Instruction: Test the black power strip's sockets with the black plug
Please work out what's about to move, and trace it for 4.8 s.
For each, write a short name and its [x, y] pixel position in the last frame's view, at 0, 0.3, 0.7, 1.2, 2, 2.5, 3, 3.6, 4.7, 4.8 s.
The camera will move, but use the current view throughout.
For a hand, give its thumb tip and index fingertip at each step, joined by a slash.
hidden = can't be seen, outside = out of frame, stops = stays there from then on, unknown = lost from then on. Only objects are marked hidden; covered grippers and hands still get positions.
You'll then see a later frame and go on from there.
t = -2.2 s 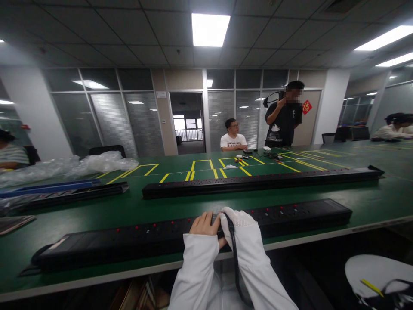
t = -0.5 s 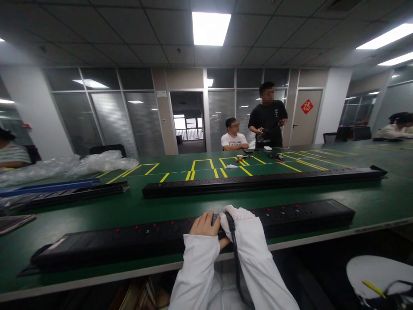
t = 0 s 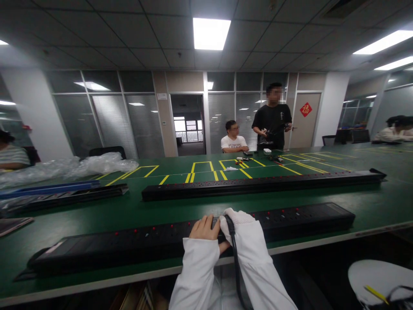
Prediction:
black plug with cable: [228, 221] [228, 221] [228, 222] [228, 222] [229, 222] [231, 212] [246, 214] [245, 215] [226, 217] [227, 219]
long black power strip: [201, 236] [201, 236] [201, 236] [201, 236] [201, 236] [201, 236] [201, 236] [201, 236] [184, 232] [185, 234]
left hand: [225, 238]/[220, 218] [224, 238]/[220, 218] [226, 238]/[220, 218] [225, 238]/[220, 219] [227, 237]/[221, 217] [229, 235]/[221, 217] [231, 236]/[223, 215] [231, 236]/[222, 215] [210, 231]/[207, 214] [210, 232]/[207, 213]
right hand: [223, 217]/[225, 217] [223, 217]/[225, 217] [223, 217]/[225, 218] [223, 217]/[226, 218] [224, 216]/[230, 216] [224, 212]/[230, 211] [241, 213]/[244, 210] [240, 212]/[244, 209] [225, 213]/[227, 213] [225, 213]/[227, 214]

